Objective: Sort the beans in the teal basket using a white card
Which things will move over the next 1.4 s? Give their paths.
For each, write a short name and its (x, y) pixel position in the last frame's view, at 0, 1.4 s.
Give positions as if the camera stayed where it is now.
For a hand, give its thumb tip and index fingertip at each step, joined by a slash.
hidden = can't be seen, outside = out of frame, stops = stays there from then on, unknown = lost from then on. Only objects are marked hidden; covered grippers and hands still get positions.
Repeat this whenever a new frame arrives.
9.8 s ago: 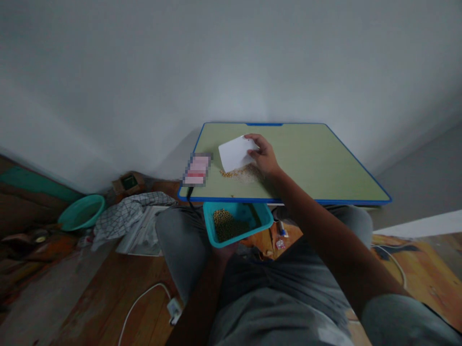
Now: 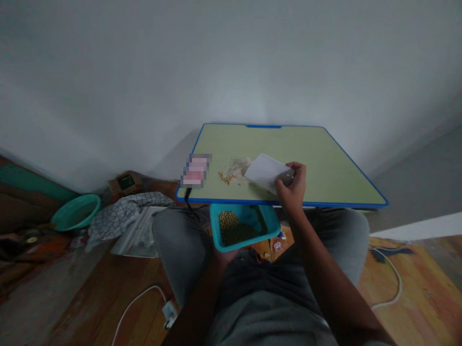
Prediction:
white card: (269, 173) (278, 182)
teal rectangular basket: (243, 225) (267, 225)
left hand: (224, 225)/(232, 219) (241, 219)/(255, 215)
right hand: (277, 182)/(286, 168) (290, 185)/(296, 172)

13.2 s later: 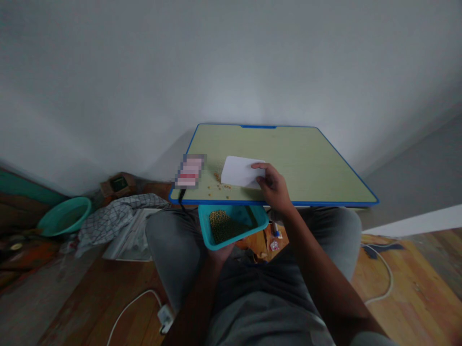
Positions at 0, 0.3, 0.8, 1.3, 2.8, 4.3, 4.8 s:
white card: (243, 172) (243, 171) (238, 178) (238, 180) (247, 183) (285, 160) (291, 170)
teal rectangular basket: (231, 224) (231, 224) (234, 224) (235, 224) (245, 224) (245, 226) (249, 224)
left hand: (215, 223)/(223, 219) (214, 224)/(223, 219) (215, 224)/(225, 218) (217, 224)/(224, 219) (225, 220)/(235, 215) (225, 223)/(232, 217) (228, 221)/(237, 215)
right hand: (257, 182)/(251, 170) (257, 181)/(253, 169) (252, 186)/(248, 174) (252, 188)/(247, 177) (261, 189)/(260, 180) (294, 173)/(303, 164) (305, 180)/(306, 172)

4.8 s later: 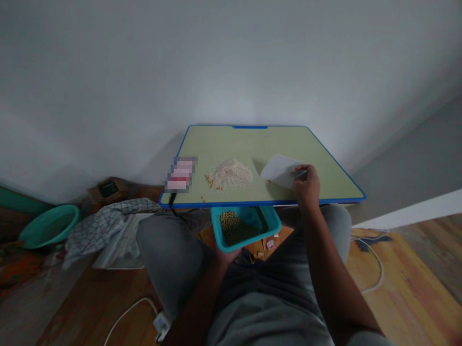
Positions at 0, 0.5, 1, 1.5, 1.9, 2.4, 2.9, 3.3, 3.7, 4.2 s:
white card: (283, 170) (274, 185) (261, 186) (222, 180) (222, 185) (232, 177) (238, 178) (240, 179) (245, 178) (246, 175)
teal rectangular basket: (244, 225) (244, 226) (233, 225) (220, 224) stops
left hand: (223, 223)/(231, 217) (223, 224)/(232, 218) (213, 227)/(220, 221) (202, 225)/(211, 220) (203, 225)/(211, 220) (201, 226)/(210, 220) (203, 228)/(211, 221) (204, 228)/(214, 221) stops
right hand: (296, 180)/(297, 171) (288, 189)/(287, 180) (276, 189)/(278, 181) (236, 187)/(234, 180) (237, 190)/(232, 183) (247, 183)/(246, 176) (253, 183)/(252, 176) (256, 182)/(251, 177) (261, 179)/(256, 175) (262, 179)/(260, 174)

